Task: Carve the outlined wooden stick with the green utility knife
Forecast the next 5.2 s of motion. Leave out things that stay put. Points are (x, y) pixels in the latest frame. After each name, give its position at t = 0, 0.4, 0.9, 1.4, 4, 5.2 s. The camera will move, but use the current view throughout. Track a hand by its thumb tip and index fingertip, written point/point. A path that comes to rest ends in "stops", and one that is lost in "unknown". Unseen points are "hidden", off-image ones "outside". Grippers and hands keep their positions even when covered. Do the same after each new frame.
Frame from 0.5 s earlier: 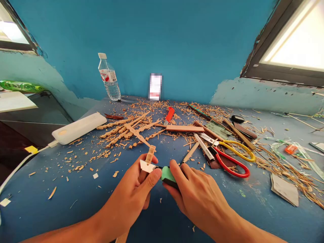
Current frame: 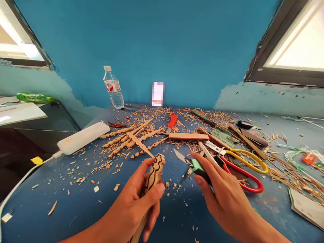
wooden stick with black outline: (150, 189) (151, 185) (155, 186) (149, 181) (149, 197) (153, 199)
green utility knife: (199, 169) (192, 164) (170, 178) (171, 172) (172, 198) (177, 196)
left hand: (167, 171)/(159, 161) (172, 183)/(160, 165) (171, 197)/(162, 173) (166, 174)/(163, 172) (168, 185)/(157, 167) (176, 189)/(167, 171)
right hand: (195, 171)/(189, 153) (199, 183)/(191, 163) (181, 202)/(173, 183) (185, 182)/(178, 164) (173, 199)/(166, 178) (179, 200)/(168, 180)

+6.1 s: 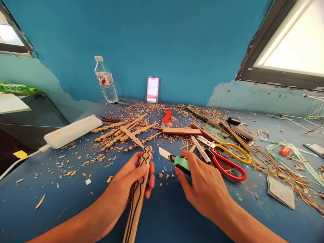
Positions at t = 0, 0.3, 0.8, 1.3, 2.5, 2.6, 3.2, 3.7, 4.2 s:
wooden stick with black outline: (138, 196) (131, 179) (91, 147) (72, 144) (101, 152) (107, 154) (109, 157) (115, 181) (135, 203)
green utility knife: (183, 165) (179, 168) (180, 171) (188, 177) (188, 177) (188, 177) (188, 177) (188, 177) (190, 174)
bunch of carved wooden sticks: (122, 131) (122, 131) (122, 131) (115, 132) (128, 89) (128, 99) (135, 77) (140, 111) (140, 111)
left hand: (152, 162)/(150, 162) (144, 151)/(136, 149) (84, 118)/(79, 118) (67, 124)/(58, 112) (104, 153)/(108, 140) (106, 155)/(115, 144) (107, 156)/(118, 148) (135, 143)/(135, 145) (156, 192)/(156, 181)
right hand: (179, 166)/(180, 157) (177, 167)/(177, 162) (164, 164)/(167, 161) (127, 133)/(128, 127) (118, 91)/(119, 92) (119, 99)/(119, 99) (126, 85)/(128, 85) (175, 142)/(172, 142) (190, 175)/(185, 168)

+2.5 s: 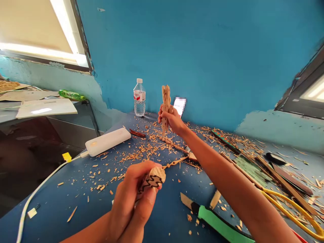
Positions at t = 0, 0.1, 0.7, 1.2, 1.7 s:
wooden stick with black outline: (151, 182) (153, 184) (155, 188) (149, 214) outside
bunch of carved wooden sticks: (165, 109) (162, 117) (172, 99) (174, 132) (174, 132)
left hand: (152, 183)/(159, 170) (153, 185)/(160, 173) (155, 188)/(162, 177) (172, 171)/(167, 170) outside/(198, 231)
right hand: (154, 110)/(153, 109) (152, 116)/(152, 115) (161, 104)/(161, 103) (209, 175)/(205, 173) (230, 228)/(223, 215)

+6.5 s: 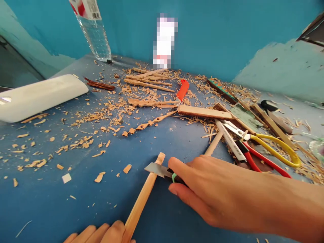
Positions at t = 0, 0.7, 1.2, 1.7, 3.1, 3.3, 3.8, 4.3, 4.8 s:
wooden stick with black outline: hidden hidden (161, 158) (154, 186) (159, 216) (152, 214) (156, 198) (174, 211) (163, 194)
green utility knife: (178, 179) (272, 200) hidden hidden (211, 220) (211, 221) (238, 201) (238, 217) (240, 198)
right hand: (173, 189)/(177, 184) (236, 189)/(229, 164) unknown

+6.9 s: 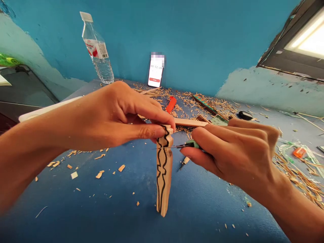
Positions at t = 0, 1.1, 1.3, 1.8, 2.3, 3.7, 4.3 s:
wooden stick with black outline: (164, 170) (158, 174) (166, 185) (168, 189) (173, 192) (168, 192) (168, 191)
green utility knife: (194, 145) (214, 172) (216, 185) (204, 202) (204, 211) (201, 195) (204, 196)
left hand: (162, 130)/(174, 128) (164, 151)/(172, 127) (185, 182)/(184, 152) (210, 219)/(193, 192) (210, 233)/(193, 191) (198, 209)/(184, 197) (188, 199)/(179, 187)
right hand: (175, 151)/(212, 153) (206, 186)/(199, 164) (206, 196)/(198, 169) (194, 210)/(189, 182) (197, 223)/(187, 190) (198, 197)/(193, 205) (203, 204)/(198, 208)

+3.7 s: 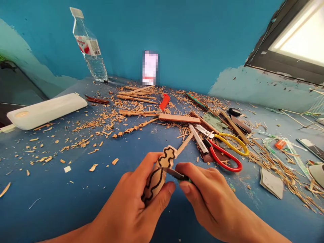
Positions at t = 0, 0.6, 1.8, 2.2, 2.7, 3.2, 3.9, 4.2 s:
wooden stick with black outline: (156, 179) (157, 179) (148, 166) (148, 162) (153, 170) (150, 164) (155, 170) (157, 171)
green utility knife: (186, 180) (188, 179) (201, 170) (203, 167) (186, 175) (193, 166) (185, 183) (184, 184)
left hand: (182, 191)/(170, 182) (175, 184)/(168, 176) (171, 173)/(159, 154) (167, 156)/(159, 160) (183, 182)/(161, 150) (172, 169)/(154, 144) (185, 187)/(172, 165) (180, 186)/(165, 161)
right hand: (182, 181)/(179, 189) (185, 185)/(183, 190) (193, 168)/(193, 182) (194, 167)/(185, 164) (181, 184)/(173, 174) (184, 167)/(182, 153) (183, 192)/(171, 175) (177, 195)/(167, 180)

